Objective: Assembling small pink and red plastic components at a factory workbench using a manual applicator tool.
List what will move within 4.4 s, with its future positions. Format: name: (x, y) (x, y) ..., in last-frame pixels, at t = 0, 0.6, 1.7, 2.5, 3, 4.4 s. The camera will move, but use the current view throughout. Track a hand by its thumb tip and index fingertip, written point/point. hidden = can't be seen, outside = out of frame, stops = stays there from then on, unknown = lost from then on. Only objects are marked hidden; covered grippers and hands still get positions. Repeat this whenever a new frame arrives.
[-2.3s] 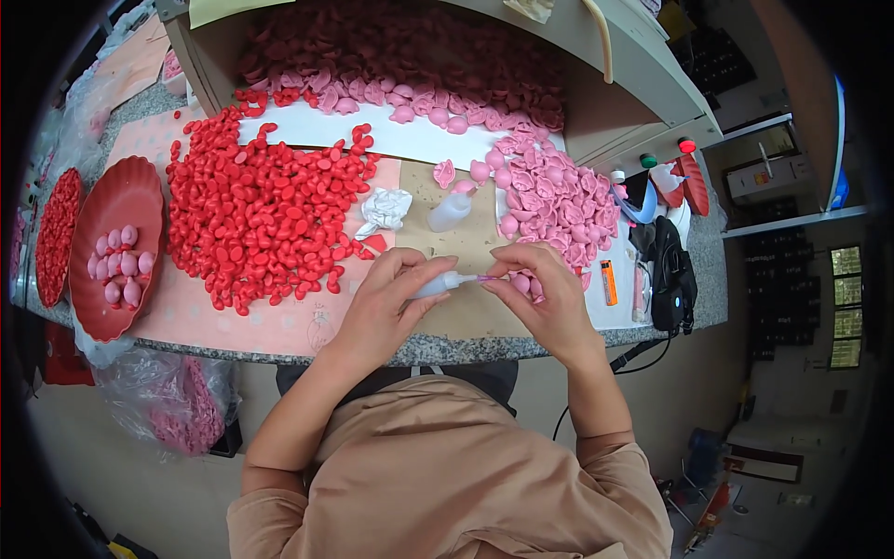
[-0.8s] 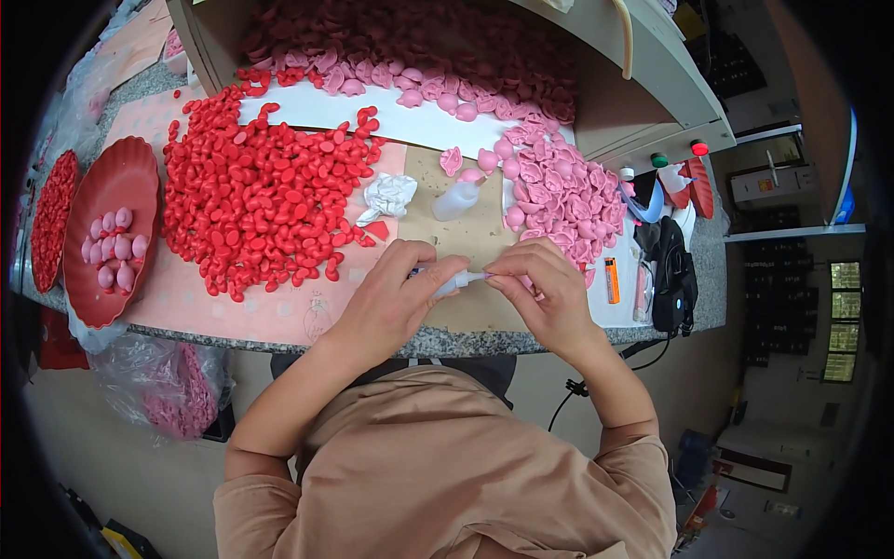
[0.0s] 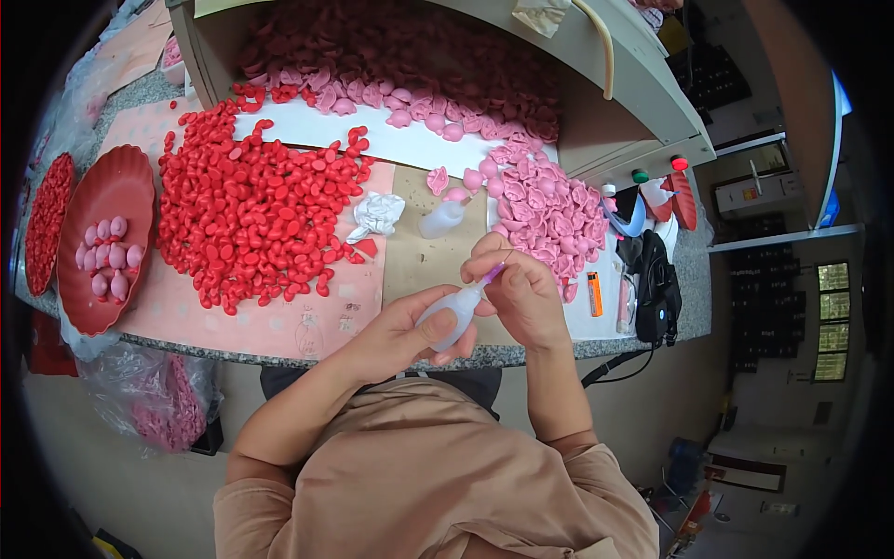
translucent glue bottle with purple needle tip: (450, 314) (447, 305) (403, 283) (421, 265) (425, 263) (456, 186)
translucent squeeze bottle: (443, 218) (443, 218) (443, 218) (670, 216) hidden hidden
left hand: (450, 309)/(487, 311) (464, 315)/(463, 289) (418, 299)/(431, 273) (429, 280)/(423, 251) (435, 279)/(420, 245) (439, 168)/(483, 171)
right hand: (511, 271)/(465, 266) (494, 272)/(458, 272) (514, 258)/(487, 214) (659, 217)/(663, 211) (587, 142)/(594, 135) (762, 441)/(763, 431)

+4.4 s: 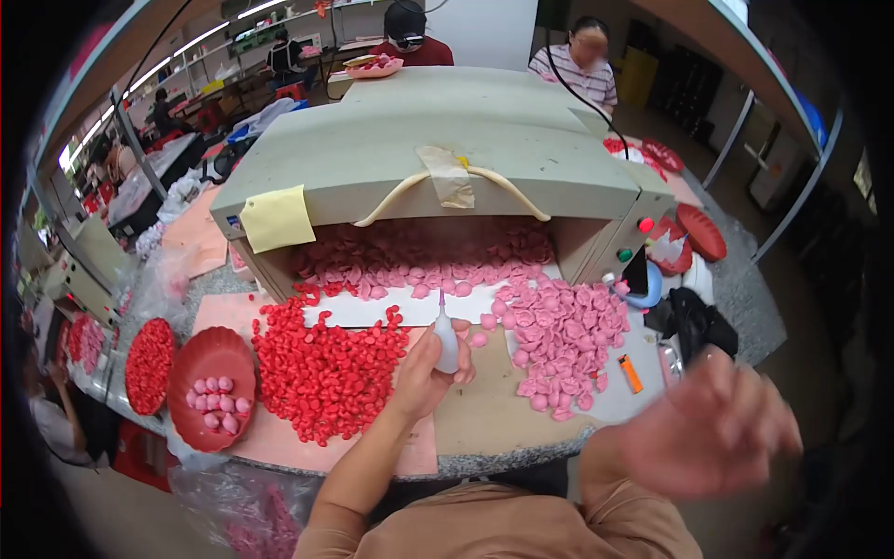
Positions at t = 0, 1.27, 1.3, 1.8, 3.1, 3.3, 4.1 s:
translucent glue bottle with purple needle tip: (444, 342) (470, 362) (470, 363) (462, 353) (523, 313) (481, 332) (395, 303)
left hand: (427, 335)/(462, 325) (464, 352)/(491, 356) (465, 352)/(492, 355) (473, 358)/(479, 344) (394, 258)/(396, 254) (343, 271)/(349, 264) (347, 304)/(347, 292)
right hand: (739, 455)/(734, 446) (486, 320)/(475, 329) (487, 321)/(476, 328) (482, 324)/(477, 329) (546, 307)/(515, 306) (483, 332)/(478, 319) (386, 314)/(388, 298)

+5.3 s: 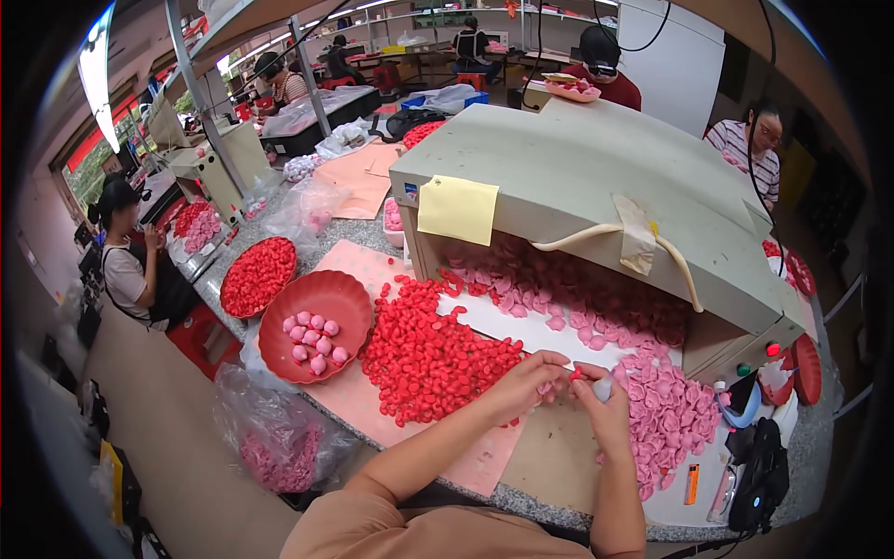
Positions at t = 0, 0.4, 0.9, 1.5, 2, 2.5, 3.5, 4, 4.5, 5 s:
translucent glue bottle with purple needle tip: (602, 389) (604, 379) (586, 392) (590, 391) (582, 391) (581, 393) (590, 390) (621, 378) (624, 380) (617, 382)
pink plastic shell piece: (549, 390) (536, 359) (544, 375) (558, 378) (555, 379) (555, 382) (540, 345) (559, 369) (556, 384) (558, 389)
small red plastic piece: (576, 375) (580, 372) (562, 379) (568, 378) (564, 380) (564, 385) (541, 358) (548, 374) (547, 379) (549, 382)
left hand: (558, 372)/(565, 366) (538, 360)/(548, 348) (542, 378)/(552, 364) (558, 379)/(569, 366) (553, 378)/(565, 372) (552, 379)/(567, 376) (533, 351)/(542, 336) (540, 355)/(561, 359) (543, 364)/(565, 368) (546, 367)/(566, 371)
right hand: (578, 385)/(581, 368) (584, 375)/(581, 360) (563, 387)/(563, 371) (569, 386)/(563, 375) (561, 387)/(555, 378) (557, 392)/(552, 383) (564, 389)/(563, 382) (622, 378)/(623, 375) (616, 377)/(622, 377) (604, 379)/(614, 380)

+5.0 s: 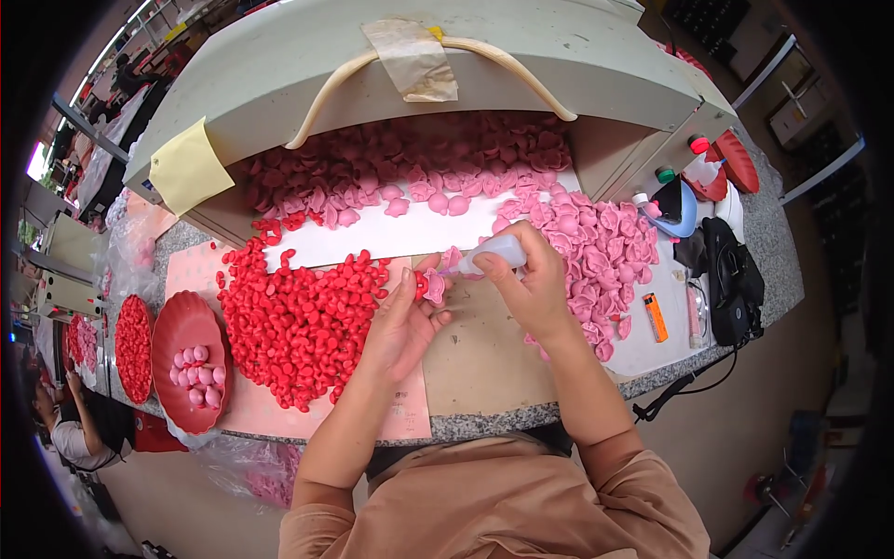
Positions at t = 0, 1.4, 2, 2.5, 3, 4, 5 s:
translucent glue bottle with purple needle tip: (496, 254) (510, 249) (679, 291) (667, 291) stops
pink plastic shell piece: (434, 286) (439, 280) (406, 272) (403, 274) (397, 275) hidden (394, 274)
small red plastic piece: (419, 284) (425, 278) (387, 273) (386, 275) (379, 274) hidden (377, 271)
orange lighter: (655, 317) (655, 317) (655, 317) (656, 311) (712, 308) (705, 298) (707, 297)
left hand: (403, 272)/(436, 259) (404, 268)/(435, 256) (381, 264)/(409, 247) (378, 265)/(408, 246) (371, 266)/(402, 245) unknown
right hand: (476, 259)/(494, 251) (489, 254)/(498, 246) (668, 294)/(679, 284) (653, 321)/(662, 309) (717, 304)/(697, 307) (711, 285)/(714, 288) (718, 282)/(720, 287)

